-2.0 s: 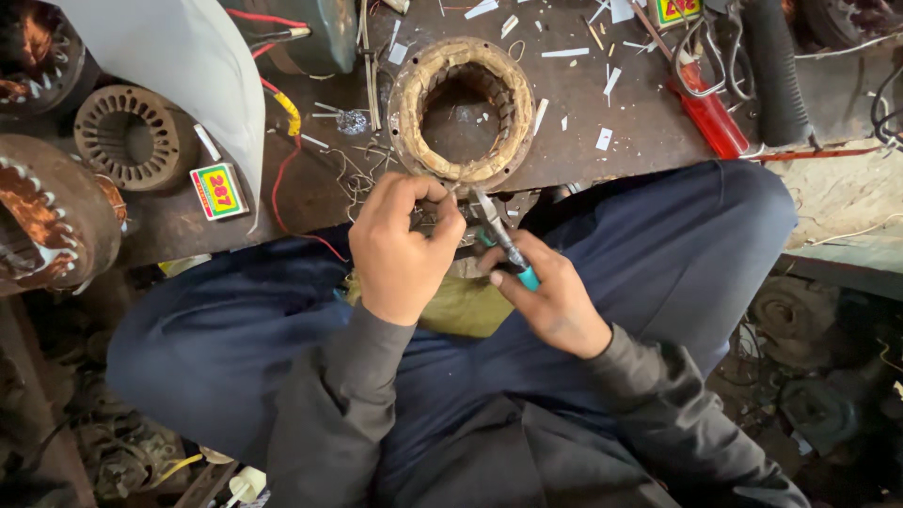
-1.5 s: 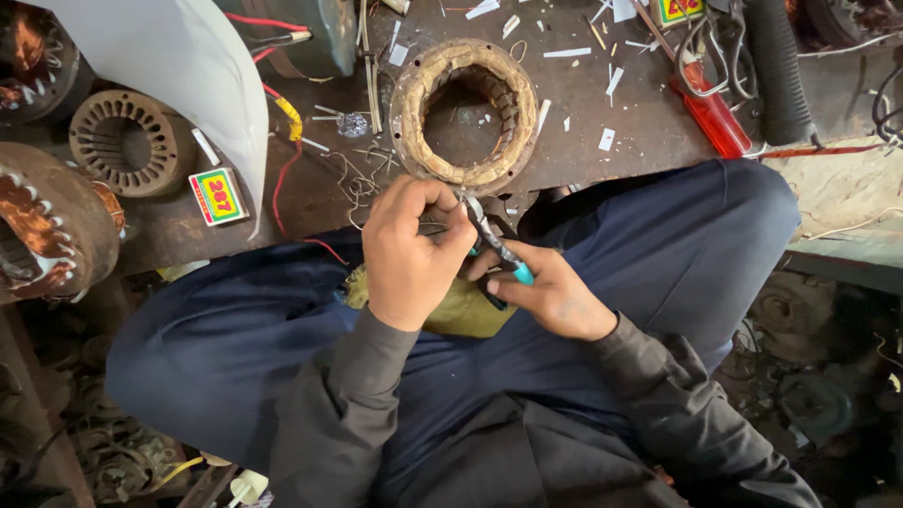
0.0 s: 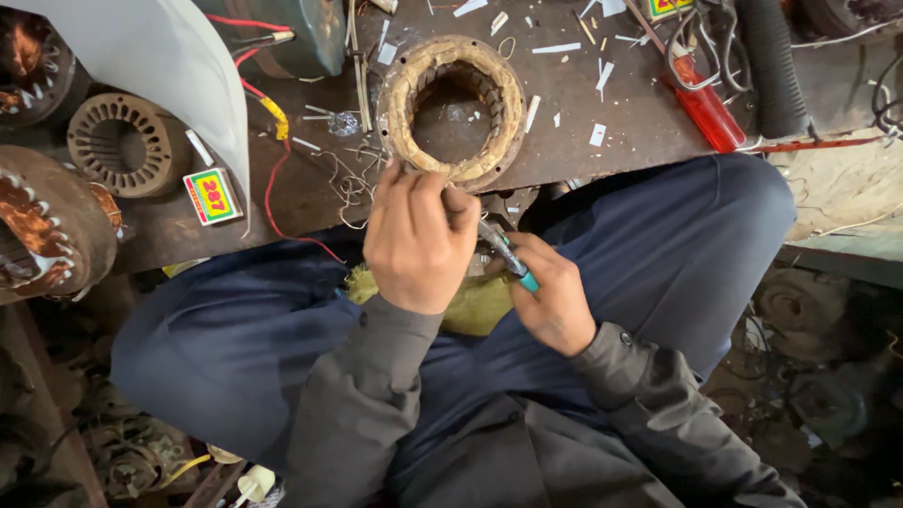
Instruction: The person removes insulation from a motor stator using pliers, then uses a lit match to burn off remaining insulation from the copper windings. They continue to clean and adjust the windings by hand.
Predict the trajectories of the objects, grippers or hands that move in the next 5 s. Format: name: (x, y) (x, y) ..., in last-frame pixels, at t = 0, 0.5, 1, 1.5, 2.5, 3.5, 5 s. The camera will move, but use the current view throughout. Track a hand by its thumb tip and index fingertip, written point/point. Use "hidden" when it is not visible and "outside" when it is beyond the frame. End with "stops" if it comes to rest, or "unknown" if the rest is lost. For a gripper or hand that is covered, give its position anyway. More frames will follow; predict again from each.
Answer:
motor stator with copper windings: (454, 113) (454, 113) (454, 113) (454, 113) (454, 113) (448, 92) (454, 95)
pliers with teal and black handles: (505, 254) (518, 244) (498, 243) (480, 263) (491, 263) (559, 45) (572, 33)
left hand: (444, 181)/(436, 175) (466, 197)/(446, 192) (457, 197)/(441, 187) (445, 146)/(435, 137) (406, 197)/(370, 172) (478, 158)/(479, 140) (492, 164)/(484, 164)
right hand: (522, 285)/(499, 263) (524, 284)/(493, 254) (508, 296)/(473, 268) (493, 306)/(469, 294) (501, 308)/(473, 293) (546, 103)/(561, 56) (515, 154)/(516, 139)

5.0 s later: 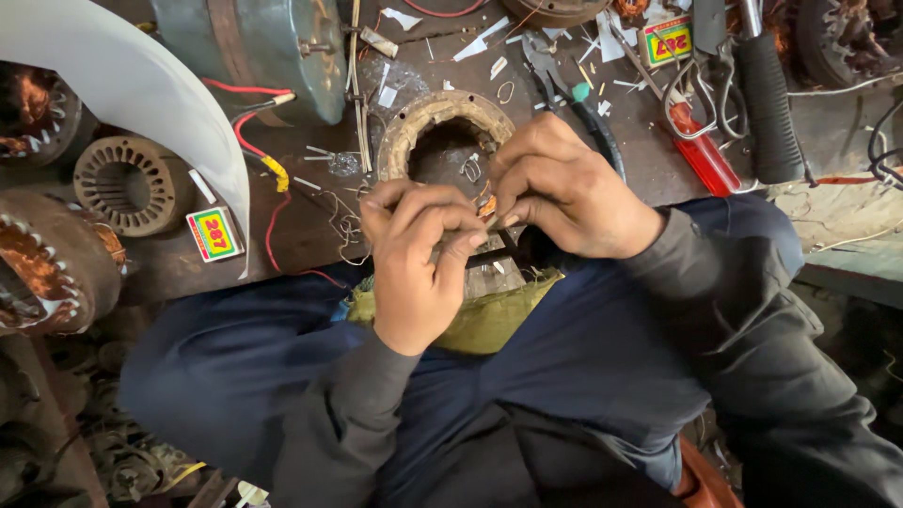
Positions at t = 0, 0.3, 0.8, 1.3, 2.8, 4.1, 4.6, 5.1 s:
motor stator with copper windings: (446, 162) (443, 162) (452, 164) (449, 173) (467, 196) (491, 186) (493, 188) (483, 187)
long beige insulation strip: (494, 223) (482, 230) (488, 241) (433, 284) (238, 125) (431, 83) stops
left hand: (482, 231)/(474, 231) (473, 234)/(472, 234) (459, 236)/(465, 242) (470, 240)/(430, 209) (304, 53)/(273, 40) (459, 168)/(446, 142) (430, 138)/(420, 144) (425, 136)/(426, 145)
right hand: (505, 219)/(507, 207) (507, 232)/(504, 213) (523, 248)/(503, 237) (428, 325)/(433, 314) (505, 248)/(504, 216) (609, 58)/(612, 50) (533, 109)/(543, 99) (509, 137)/(515, 129)

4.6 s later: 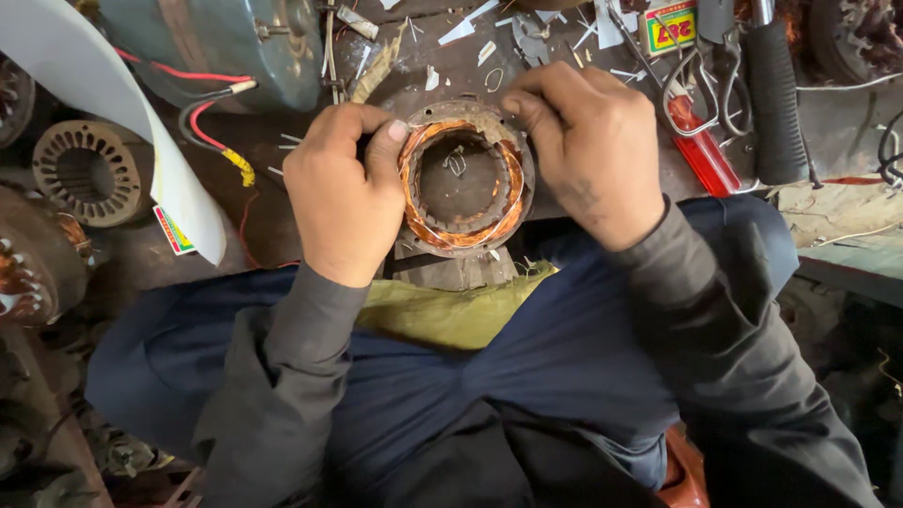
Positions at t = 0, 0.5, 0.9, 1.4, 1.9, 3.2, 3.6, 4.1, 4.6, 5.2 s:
long beige insulation strip: (378, 68) (378, 68) (378, 68) (378, 68) (378, 68) (378, 68) (378, 68) (378, 68) (408, 74) (362, 81)
left hand: (394, 123)/(383, 129) (390, 120)/(392, 130) (389, 95)/(392, 104) (387, 78)/(405, 66) (480, 105)/(465, 100) (388, 43)/(387, 79) (362, 41)/(382, 102) (472, 80)/(450, 86) (388, 63)/(397, 86) (319, 109)/(333, 122)
right hand: (506, 92)/(517, 80) (478, 124)/(485, 114) (484, 111)/(492, 108) (493, 89)/(508, 84) (551, 32)/(533, 32) (545, 33)/(536, 65) (468, 72)/(491, 77) (537, 30)/(534, 71) (544, 39)/(534, 74) (540, 46)/(520, 67)

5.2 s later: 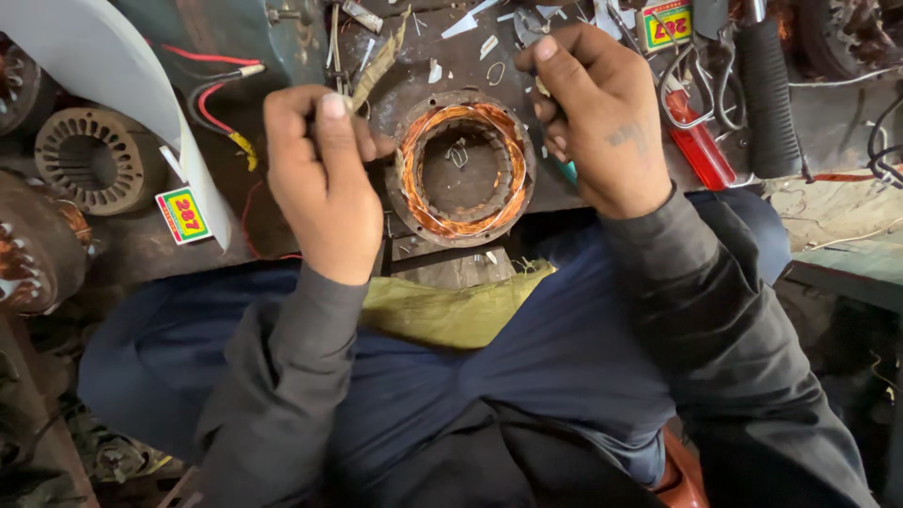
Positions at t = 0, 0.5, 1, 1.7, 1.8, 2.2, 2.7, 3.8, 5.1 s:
long beige insulation strip: (372, 73) (356, 93) (345, 117) (345, 106) stops
left hand: (329, 102)/(342, 115) (378, 171)/(379, 171) (394, 224)/(389, 201) (477, 266)/(466, 260) (472, 251)/(467, 243) (467, 250)/(475, 240) (465, 236)/(475, 228) (536, 298)/(529, 295) (446, 289)/(449, 263)
right hand: (546, 46)/(527, 67) (507, 78)/(511, 83) (505, 73)/(504, 76) (539, 233)/(553, 220) (547, 226)/(563, 215) (562, 225)/(574, 213) (571, 222)/(583, 210) (526, 242)/(535, 221) (529, 239)/(550, 197)

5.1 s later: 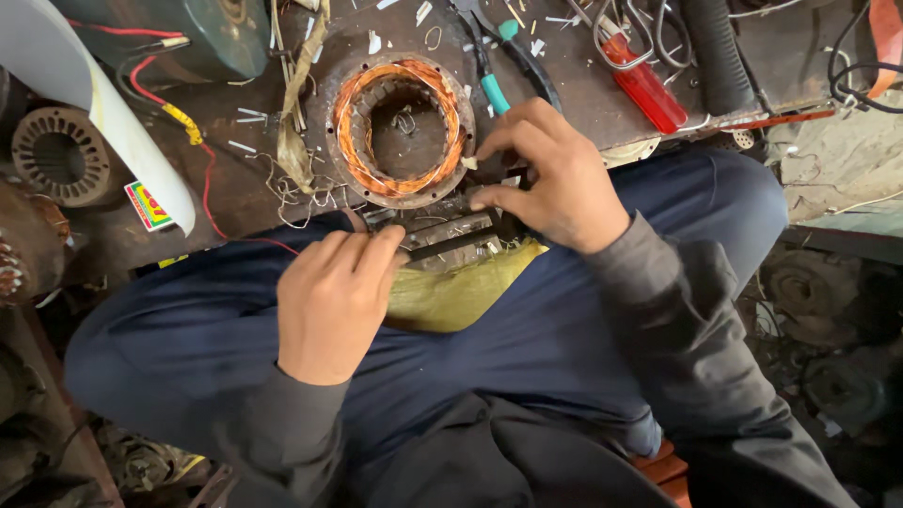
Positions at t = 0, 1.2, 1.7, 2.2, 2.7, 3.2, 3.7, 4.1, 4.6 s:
motor stator with copper windings: (399, 130) (323, 184) (371, 189) (382, 170) (390, 156) (390, 159) (365, 214) (385, 218) (394, 200)
left hand: (399, 259)/(397, 232) (266, 227)/(235, 188) (215, 212)/(286, 197) (250, 221)/(303, 177) (245, 233)/(302, 153) (178, 282)/(295, 155) (151, 259)/(316, 152) (179, 256)/(328, 150) (208, 244)/(330, 156)
right hand: (475, 199)/(488, 153) (468, 170)/(471, 138) (463, 207)/(437, 162) (469, 204)/(428, 141) (478, 171)/(435, 158) (480, 173)/(440, 170) (433, 263)/(457, 177) (450, 229)/(468, 213) (715, 61)/(676, 68)

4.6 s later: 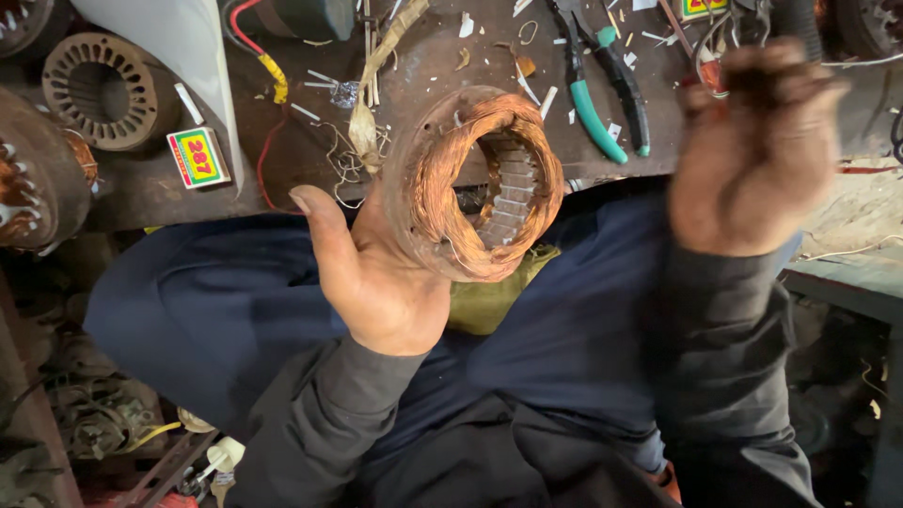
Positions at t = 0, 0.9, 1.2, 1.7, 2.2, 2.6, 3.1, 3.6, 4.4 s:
motor stator with copper windings: (473, 183) (472, 190) (467, 206) (482, 234) (480, 245) (483, 242) (477, 233) (470, 208) (508, 172)
left hand: (296, 196)/(425, 127) (303, 206)/(424, 127) (296, 219)/(394, 160) (352, 290)/(430, 229) (396, 332)/(438, 245) (339, 311)/(432, 233) (309, 295)/(429, 228) (357, 218)/(418, 196) (491, 80)/(467, 145)
right hand: (834, 104)/(793, 104) (522, 292)/(541, 282) (619, 337)/(625, 321) (843, 241)/(846, 211) (479, 323)/(507, 270) (562, 307)/(585, 306) (583, 243)/(593, 238) (609, 274)/(646, 248) (521, 216)/(543, 188)

